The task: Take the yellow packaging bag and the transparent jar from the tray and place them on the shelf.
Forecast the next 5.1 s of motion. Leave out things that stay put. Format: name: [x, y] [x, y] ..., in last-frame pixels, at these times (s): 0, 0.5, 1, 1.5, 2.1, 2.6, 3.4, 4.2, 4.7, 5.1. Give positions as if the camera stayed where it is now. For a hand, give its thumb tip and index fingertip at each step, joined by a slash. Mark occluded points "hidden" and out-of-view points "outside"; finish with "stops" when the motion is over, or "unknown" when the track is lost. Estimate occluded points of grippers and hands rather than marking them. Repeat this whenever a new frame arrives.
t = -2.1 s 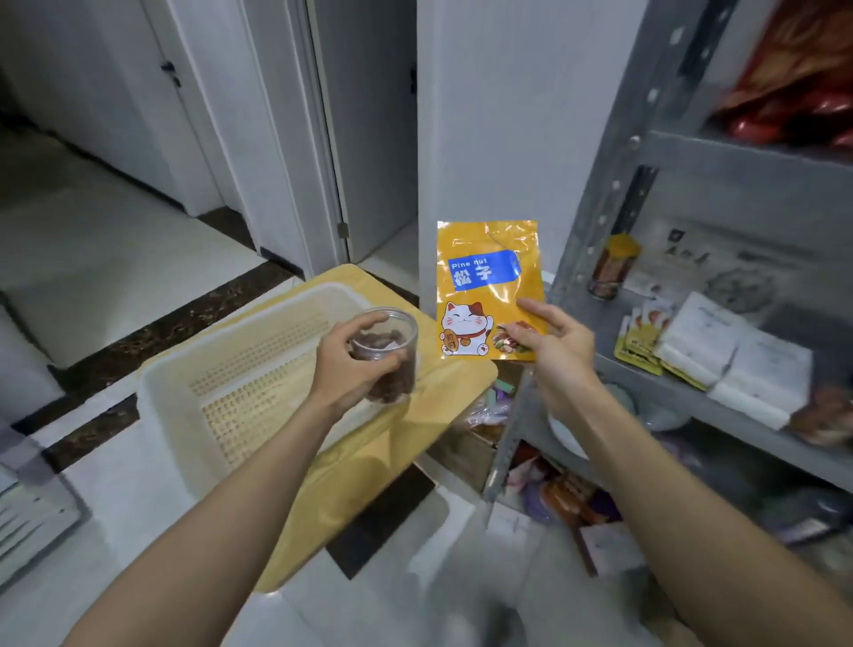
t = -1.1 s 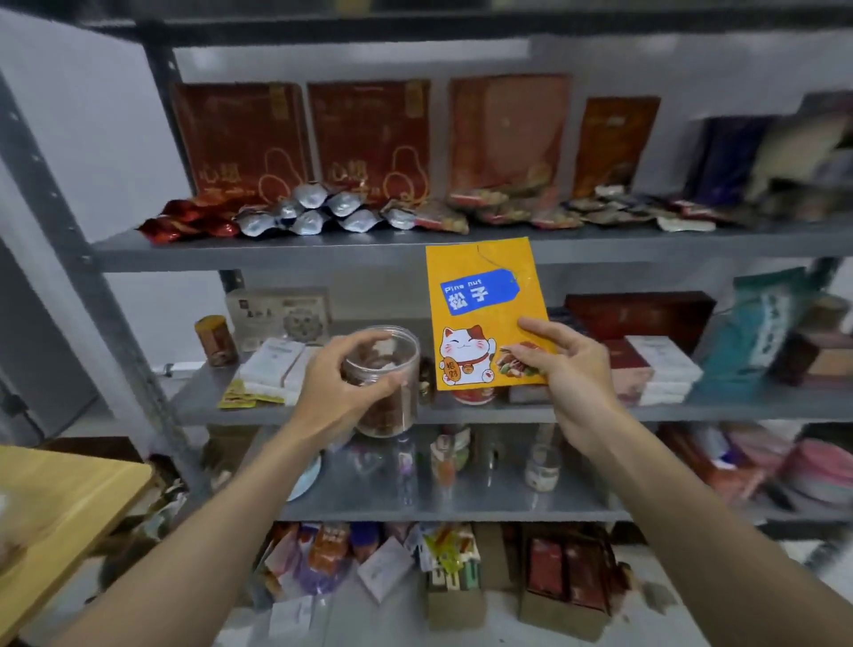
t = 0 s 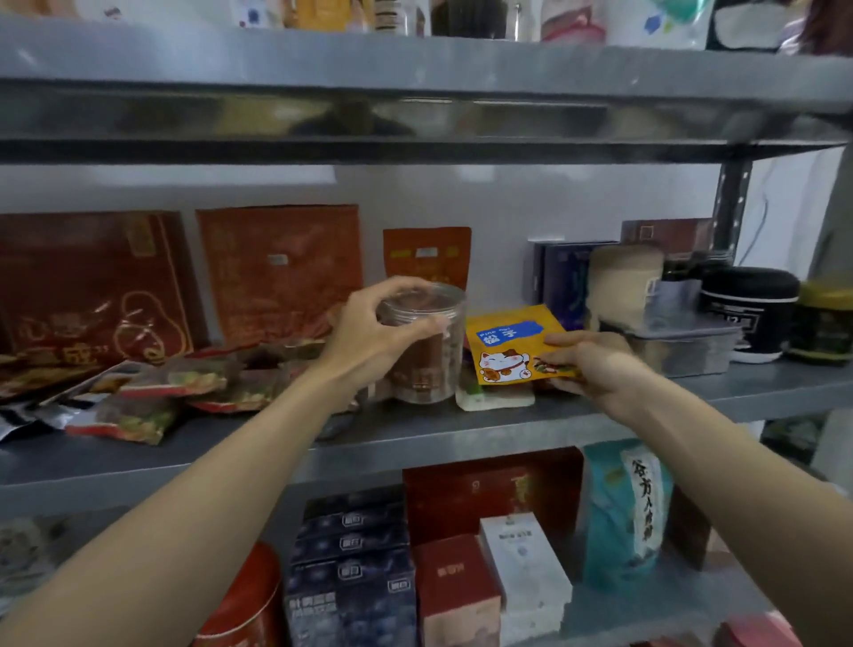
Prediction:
transparent jar with clear lid: [425, 343] [463, 330] [495, 305] [527, 278] [513, 302] [502, 308] [525, 298] hidden hidden hidden
left hand: [447, 319]/[439, 290] [484, 302]/[474, 279] [513, 276]/[499, 256] [535, 267]/[506, 230] [480, 314]/[470, 298] [471, 320]/[457, 300] [471, 329]/[443, 308] outside unknown
right hand: [539, 361]/[538, 340] [523, 360]/[529, 358] [496, 343]/[508, 280] [508, 299]/[536, 259] [494, 313]/[526, 287] [485, 320]/[516, 299] [490, 327]/[507, 313] outside unknown

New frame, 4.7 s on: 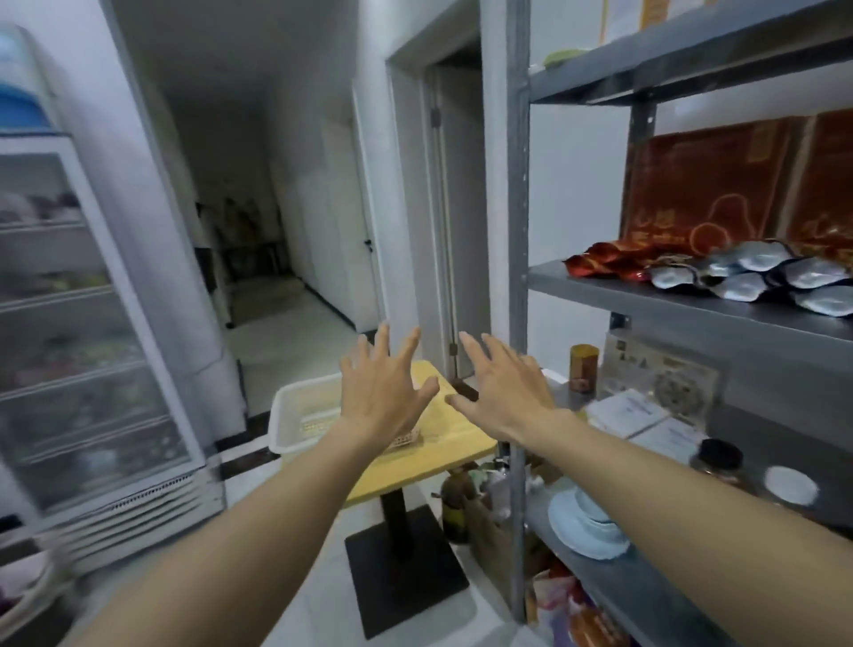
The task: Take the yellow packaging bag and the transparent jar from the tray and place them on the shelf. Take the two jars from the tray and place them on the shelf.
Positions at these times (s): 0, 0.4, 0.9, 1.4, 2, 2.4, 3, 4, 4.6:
transparent jar with clear lid and yellow label: [386, 402] [386, 402] [386, 402] [384, 400] [378, 394] [354, 385] [356, 358] [628, 436] hidden
jar with gold-rimmed foil lid: hidden hidden [382, 399] [392, 416] [392, 412] [379, 392] [373, 367] [727, 533] hidden
left hand: [437, 369]/[415, 318] [383, 377]/[372, 348] [367, 392]/[361, 373] [385, 407]/[381, 389] [387, 395]/[379, 383] [363, 380]/[355, 370] [359, 349]/[360, 338] [626, 425]/[651, 386] unknown
right hand: [444, 389]/[464, 325] [389, 369]/[403, 339] [377, 391]/[399, 378] [383, 423]/[396, 404] [382, 419]/[394, 398] [369, 397]/[382, 376] [361, 366]/[391, 344] [674, 508]/[814, 498] unknown

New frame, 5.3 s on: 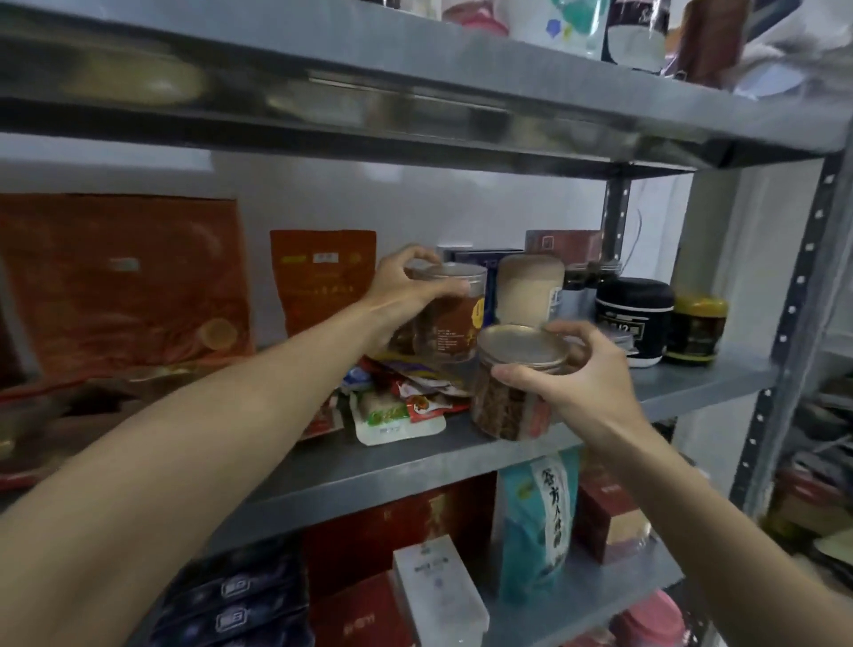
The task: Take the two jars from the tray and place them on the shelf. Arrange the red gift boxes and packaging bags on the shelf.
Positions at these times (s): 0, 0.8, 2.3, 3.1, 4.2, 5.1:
transparent jar with clear lid and yellow label: [448, 311] [472, 334] [424, 333] [447, 333] [438, 343] hidden
jar with gold-rimmed foil lid: [518, 382] [534, 378] [469, 377] [489, 374] [490, 375] hidden
left hand: [471, 283]/[447, 263] [489, 314]/[469, 298] [441, 320]/[429, 302] [455, 320]/[445, 300] [126, 377]/[102, 299] unknown
right hand: [494, 373]/[536, 324] [514, 371]/[544, 333] [444, 371]/[483, 330] [462, 369]/[498, 329] [201, 398]/[232, 292] outside

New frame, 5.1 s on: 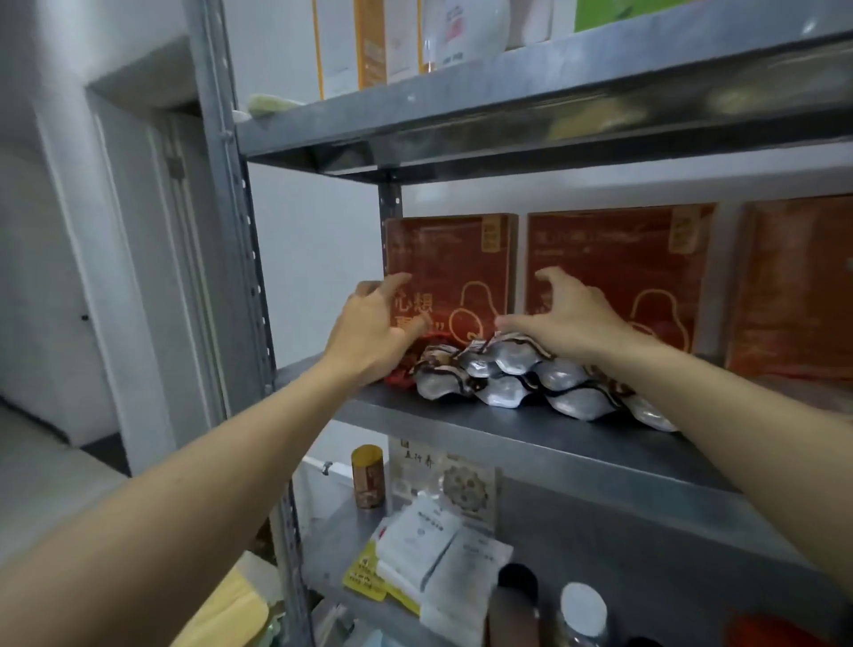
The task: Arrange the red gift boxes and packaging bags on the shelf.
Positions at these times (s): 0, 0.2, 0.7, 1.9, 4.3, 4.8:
dark red gift box: [450, 283] [450, 283] [444, 279] [443, 281] [454, 264] [454, 264]
dark red gift box: [617, 287] [617, 287] [617, 287] [598, 283] stops
orange-red gift box: [800, 287] [800, 287] [800, 287] [800, 287] [842, 302] [837, 301]
left hand: [428, 312]/[409, 271] [409, 286]/[386, 250] [412, 303]/[392, 277] [437, 293]/[423, 260] unknown
right hand: [493, 320]/[534, 274] [473, 288]/[508, 274] [461, 303]/[479, 294] [505, 286]/[536, 271] outside unknown

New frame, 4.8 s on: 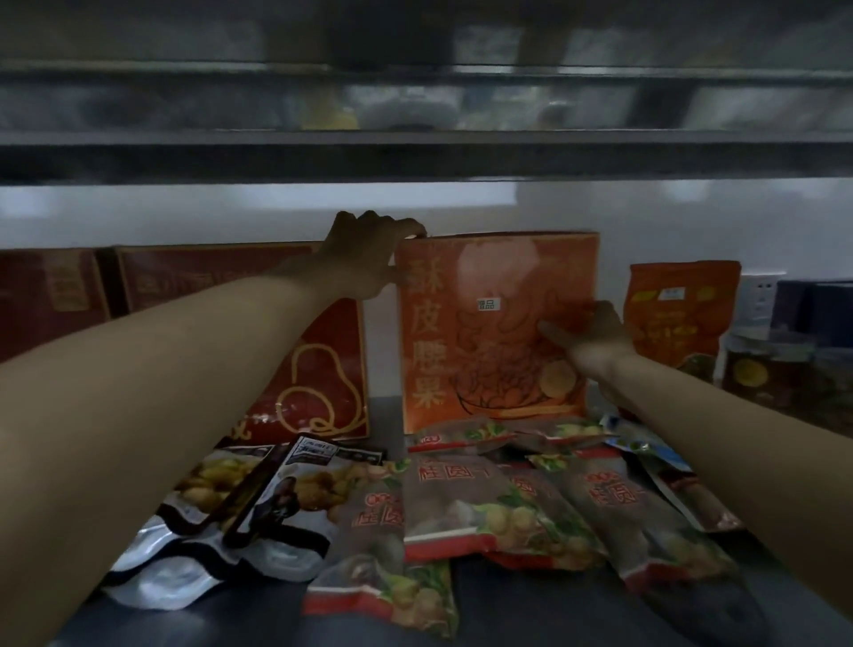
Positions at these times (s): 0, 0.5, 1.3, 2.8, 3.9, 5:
left hand: [407, 265]/[416, 223] [394, 281]/[400, 232] [328, 278]/[331, 204] outside outside outside

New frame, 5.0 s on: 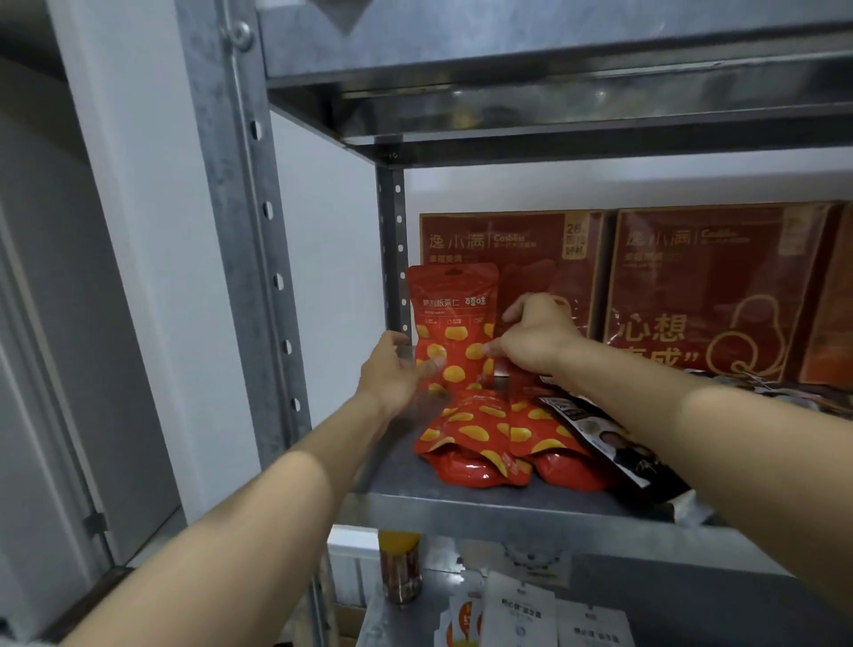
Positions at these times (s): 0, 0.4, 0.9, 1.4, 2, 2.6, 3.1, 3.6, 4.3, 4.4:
red pouch with yellow nut pattern: [454, 328] [456, 270] stops
red pouch with yellow nut pattern: [469, 440] [485, 445] [475, 439] [467, 389] [446, 347] stops
red pouch with yellow nut pattern: [553, 443] [553, 443] [553, 443] [553, 443] [553, 443] [553, 443] [569, 441] [584, 439] [555, 400] [542, 388]
left hand: [447, 355]/[415, 339] [506, 424]/[471, 388] [484, 412]/[455, 378] [474, 379]/[424, 330] [454, 358]/[409, 315] [443, 379]/[409, 320] [457, 377]/[430, 339] [603, 437]/[550, 396] [553, 448]/[510, 396] [536, 439]/[495, 397]
right hand: [475, 348]/[502, 322] [503, 410]/[510, 403] [490, 402]/[523, 392] [466, 390]/[497, 358] [463, 385]/[477, 353] [471, 387]/[479, 360] [522, 387]/[526, 355] [600, 412]/[607, 425] [558, 401]/[591, 369] [540, 402]/[576, 368]

